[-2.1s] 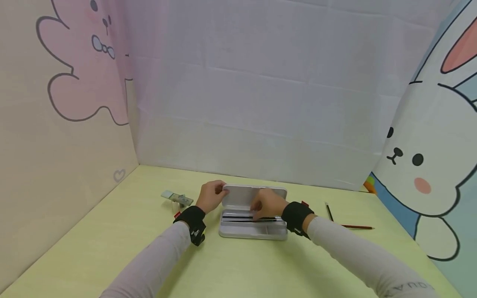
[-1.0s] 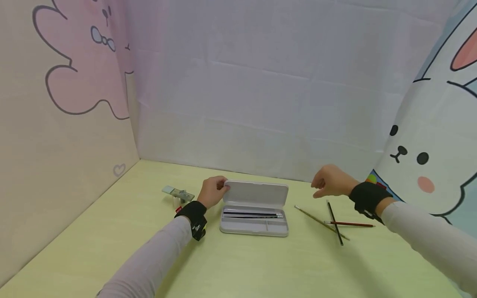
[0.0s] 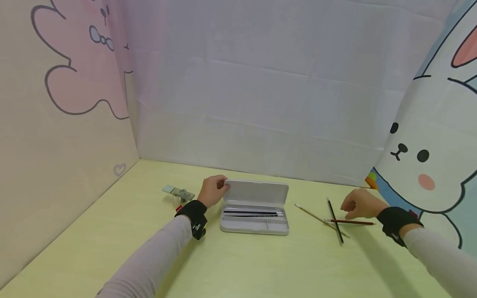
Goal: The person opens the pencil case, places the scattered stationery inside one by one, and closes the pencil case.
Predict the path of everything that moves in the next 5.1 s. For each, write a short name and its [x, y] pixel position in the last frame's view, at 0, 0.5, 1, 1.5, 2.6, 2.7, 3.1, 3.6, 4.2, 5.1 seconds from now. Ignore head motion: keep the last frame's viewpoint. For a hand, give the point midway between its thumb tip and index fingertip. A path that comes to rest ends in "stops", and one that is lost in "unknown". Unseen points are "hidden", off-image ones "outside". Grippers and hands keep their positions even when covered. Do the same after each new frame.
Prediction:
red pencil with eraser tip: [350, 222] [343, 221] [345, 213] [341, 196] [307, 174] [302, 172] [284, 173] [269, 182] [256, 199] [250, 212]
right hand: [342, 214] [339, 225] [340, 215] [334, 199] [297, 175] [292, 174] [274, 175] [259, 183] [250, 201] [247, 211]

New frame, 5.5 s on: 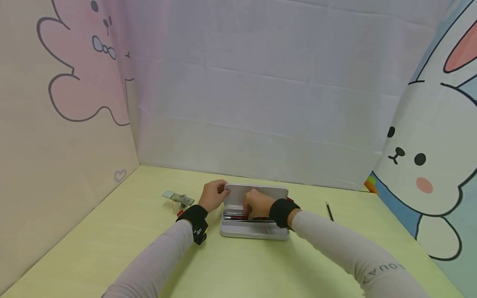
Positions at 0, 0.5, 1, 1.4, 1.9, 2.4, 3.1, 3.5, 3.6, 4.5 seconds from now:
black pencil with eraser tip: [331, 216] [331, 216] [331, 216] [331, 216] [331, 216] [331, 216] [326, 226] [326, 225] [325, 225] [316, 180]
right hand: [246, 217] [251, 217] [273, 214] [290, 204] [311, 201] [323, 208] [329, 215] [332, 217] [332, 217] [320, 180]

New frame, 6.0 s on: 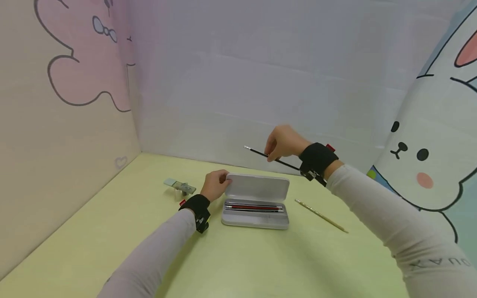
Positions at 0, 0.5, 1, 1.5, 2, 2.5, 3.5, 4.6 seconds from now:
black pencil with eraser tip: hidden [266, 178] [256, 198] [253, 205] [252, 208] stops

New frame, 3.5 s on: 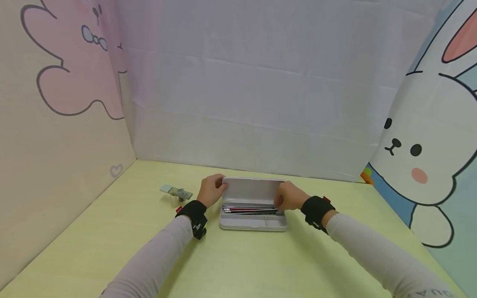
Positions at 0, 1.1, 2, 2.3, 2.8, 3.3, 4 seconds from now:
yellow pencil with eraser tip: [315, 214] [315, 214] [319, 215] [320, 215] [319, 216] [322, 207] [334, 181]
right hand: [277, 208] [286, 206] [309, 210] [311, 206] [310, 212] [314, 204] [325, 179]

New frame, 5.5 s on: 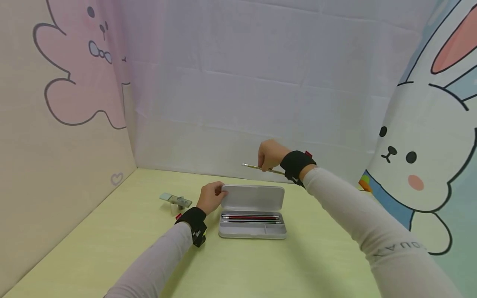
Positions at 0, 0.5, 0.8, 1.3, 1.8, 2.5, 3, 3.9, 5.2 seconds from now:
yellow pencil with eraser tip: [271, 171] [259, 182] [254, 193] [251, 214] [251, 218] stops
left hand: [227, 191] [226, 190] [226, 190] [227, 191] [227, 191] [227, 191] [227, 191] [227, 191] [205, 187]
right hand: [261, 170] [250, 181] [248, 193] [245, 213] [246, 217] [244, 218] [249, 195] [276, 181] [274, 199]

